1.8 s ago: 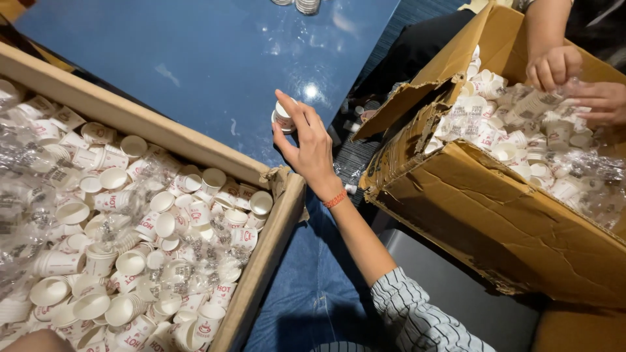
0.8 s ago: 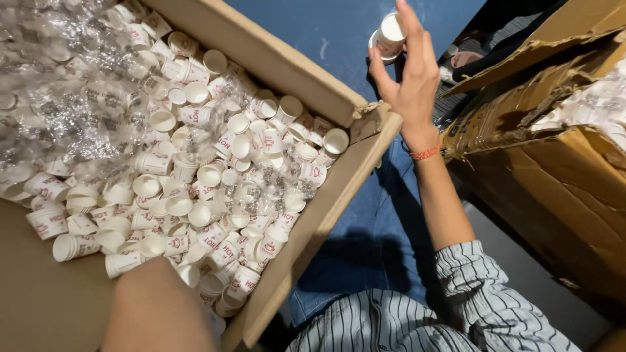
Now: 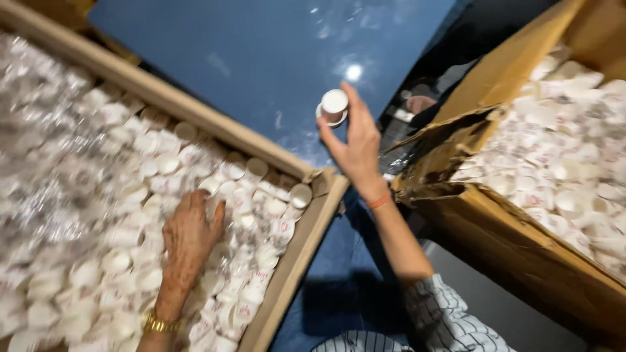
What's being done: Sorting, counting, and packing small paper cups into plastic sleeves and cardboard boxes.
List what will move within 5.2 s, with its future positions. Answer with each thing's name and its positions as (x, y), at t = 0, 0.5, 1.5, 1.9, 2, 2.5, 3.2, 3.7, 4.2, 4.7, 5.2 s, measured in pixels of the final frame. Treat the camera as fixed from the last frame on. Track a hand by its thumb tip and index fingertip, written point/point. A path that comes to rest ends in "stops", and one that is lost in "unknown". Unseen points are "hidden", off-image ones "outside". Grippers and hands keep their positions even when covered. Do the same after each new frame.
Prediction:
short stack of white paper cups: (333, 109) (333, 109) (327, 137) (331, 127) (333, 126) (338, 132) (317, 145) stops
white paper cup with red print: hidden (205, 208) (337, 108) (336, 112) (336, 112) (333, 124) (323, 133) stops
bunch of white paper cups: hidden hidden hidden hidden hidden hidden hidden hidden (196, 193) (214, 223) (209, 232)
left hand: (219, 206)/(206, 196) (203, 230)/(203, 201) (339, 123)/(322, 94) (339, 129)/(324, 102) (338, 131)/(323, 105) (324, 136)/(329, 97) (242, 207)/(215, 188) (252, 212)/(230, 190) (215, 204)/(189, 183) (240, 228)/(219, 201) (250, 225)/(239, 209)
right hand: (320, 121)/(344, 86) (317, 138)/(337, 108) (318, 144)/(338, 114) (328, 147)/(340, 118) (328, 146)/(341, 114) (321, 145)/(340, 112) (309, 145)/(332, 124) (309, 148)/(329, 125) (310, 151)/(329, 126) (317, 160)/(348, 127) (270, 204)/(276, 174)

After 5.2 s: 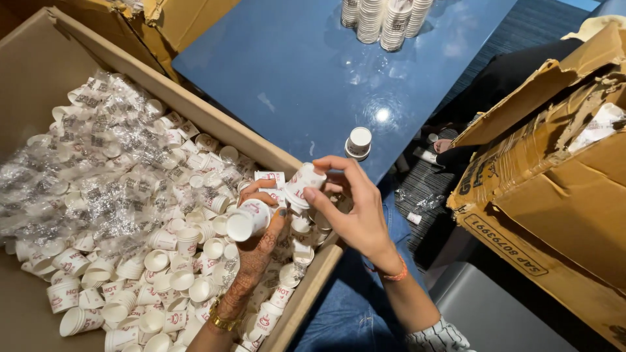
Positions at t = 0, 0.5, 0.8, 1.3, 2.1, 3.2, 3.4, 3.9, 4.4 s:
bunch of white paper cups: (249, 220) (274, 224) (267, 219) (268, 214) (269, 216) (271, 233) (271, 234) (274, 233) (274, 241)
white paper cup with red print: (305, 183) (294, 192) (296, 196) (313, 172) (345, 139) hidden hidden hidden hidden
white paper cup with red print: hidden hidden hidden (284, 192) (285, 195) (356, 128) stops
left hand: (286, 218)/(277, 201) (301, 222)/(292, 198) (290, 216)/(289, 202) (283, 211)/(280, 194) (283, 215)/(281, 197) (294, 230)/(288, 227) (295, 232)/(291, 228) (294, 231)/(290, 227) (282, 237)/(289, 227)
right hand: (307, 194)/(314, 167) (292, 204)/(310, 187) (288, 206)/(308, 184) (316, 181)/(331, 153) (342, 142)/(348, 121) (352, 136)/(365, 116) (346, 135)/(358, 115) (343, 150)/(357, 125) (320, 224)/(311, 194)

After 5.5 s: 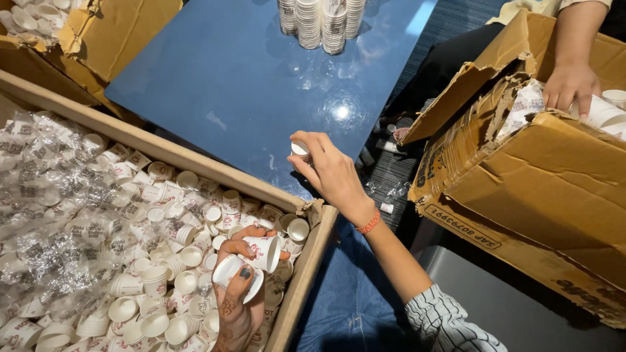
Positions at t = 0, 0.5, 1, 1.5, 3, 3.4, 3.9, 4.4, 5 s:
short stack of white paper cups: (301, 157) (301, 157) (301, 157) (301, 157) (300, 162) (297, 164) (298, 164) (279, 179) (279, 179)
bunch of white paper cups: (238, 277) (233, 279) (241, 272) (231, 242) (299, 151) (299, 152) (302, 151) (300, 155) hidden
white paper cup with red print: (262, 251) (258, 250) (288, 231) (331, 184) hidden hidden hidden hidden hidden
white paper cup with red print: hidden hidden hidden hidden hidden hidden (239, 243) (205, 226) (311, 150)
left hand: (249, 270)/(252, 251) (243, 272)/(247, 239) (254, 264)/(254, 228) (216, 237)/(240, 218) (251, 158)/(231, 137) (251, 241)/(229, 231) (235, 239)/(239, 233) (216, 224)/(201, 205) (265, 223)/(251, 198)
right hand: (293, 156)/(298, 136) (303, 182)/(312, 146) (294, 257)/(301, 234) (328, 199)/(340, 165) (289, 171)/(305, 145) (290, 173)/(308, 148) (290, 173)/(309, 146) (327, 160)/(334, 129) (298, 162)/(317, 132)

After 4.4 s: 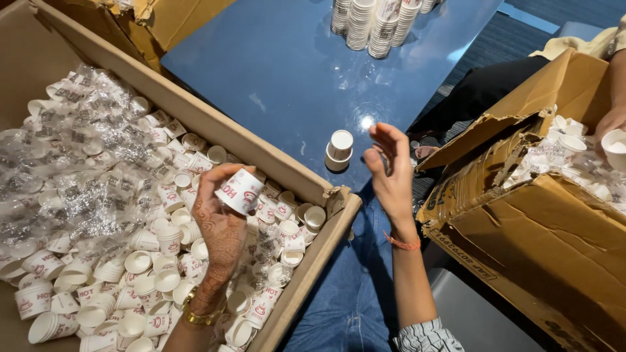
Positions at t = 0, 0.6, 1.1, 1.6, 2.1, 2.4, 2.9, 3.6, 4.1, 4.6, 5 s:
short stack of white paper cups: (338, 154) (338, 154) (338, 154) (338, 154) (338, 154) (338, 154) (338, 154) (338, 154) (337, 140) (335, 144) (339, 148)
white paper cup with red print: (240, 191) (359, 137) (348, 140) (348, 140) hidden hidden hidden hidden hidden hidden hidden
white paper cup with red print: hidden (288, 203) (297, 208) (331, 197) (359, 134) (345, 137) (341, 137) (336, 135) hidden hidden hidden
white paper cup with red print: hidden hidden hidden hidden (325, 223) (305, 224) (313, 230) (330, 170) (338, 130) (338, 134) (339, 137)
white paper cup with red print: hidden hidden hidden hidden hidden hidden hidden hidden hidden (236, 222) (227, 196)
left hand: (250, 191)/(241, 170) (296, 199)/(288, 174) (300, 224)/(294, 189) (314, 228)/(307, 175) (314, 233)/(318, 202) (305, 243)/(302, 206) (314, 237)/(314, 208) (306, 172)/(315, 159) (255, 228)/(237, 208) (243, 232)/(233, 228) (243, 200)/(234, 196)
right hand: (366, 153)/(377, 126) (342, 147)/(368, 121) (320, 196)/(328, 166) (331, 208)/(340, 178) (351, 144)/(365, 133) (343, 144)/(352, 129) (341, 145)/(347, 136) (324, 191)/(327, 146) (325, 144)/(334, 122) (324, 151)/(333, 130) (359, 164)/(374, 139)

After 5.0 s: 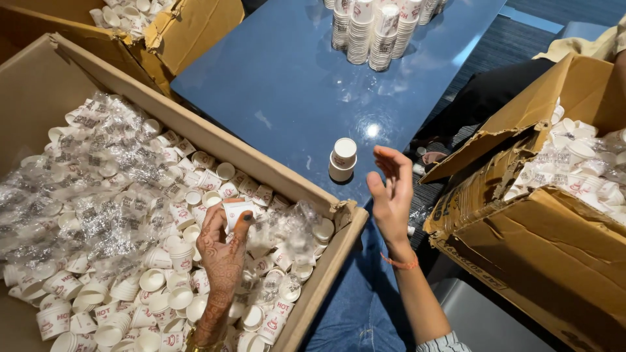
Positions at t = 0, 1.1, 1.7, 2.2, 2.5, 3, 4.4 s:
short stack of white paper cups: (342, 163) (342, 163) (342, 163) (342, 163) (350, 164) (369, 127) (392, 95)
white paper cup with red print: (238, 214) (346, 146) (351, 146) hidden hidden hidden hidden
white paper cup with red print: hidden hidden (274, 171) (346, 140) (350, 150) (367, 117) (388, 84)
left hand: (253, 218)/(245, 213) (264, 266)/(250, 239) (293, 181)/(273, 159) (357, 154)/(336, 140) (355, 176)/(342, 147) (330, 157)/(323, 126) (227, 215)/(194, 197)
right hand: (366, 177)/(379, 151) (347, 166)/(358, 139) (312, 220)/(316, 191) (326, 233)/(327, 216) (361, 181)/(374, 156) (351, 142)/(368, 117) (381, 201)/(387, 191)

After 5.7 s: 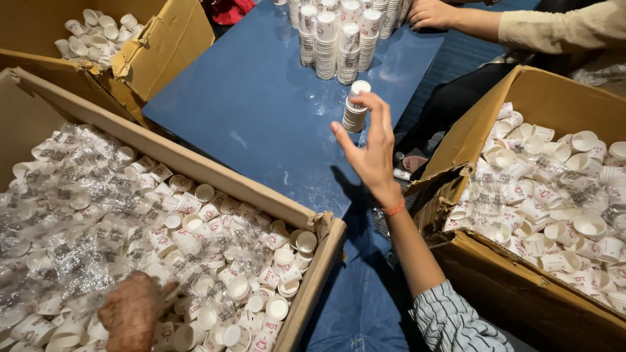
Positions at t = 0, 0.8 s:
left hand: (174, 276)/(139, 281) (229, 259)/(217, 231)
right hand: (334, 124)/(358, 100) (357, 83)/(371, 54)

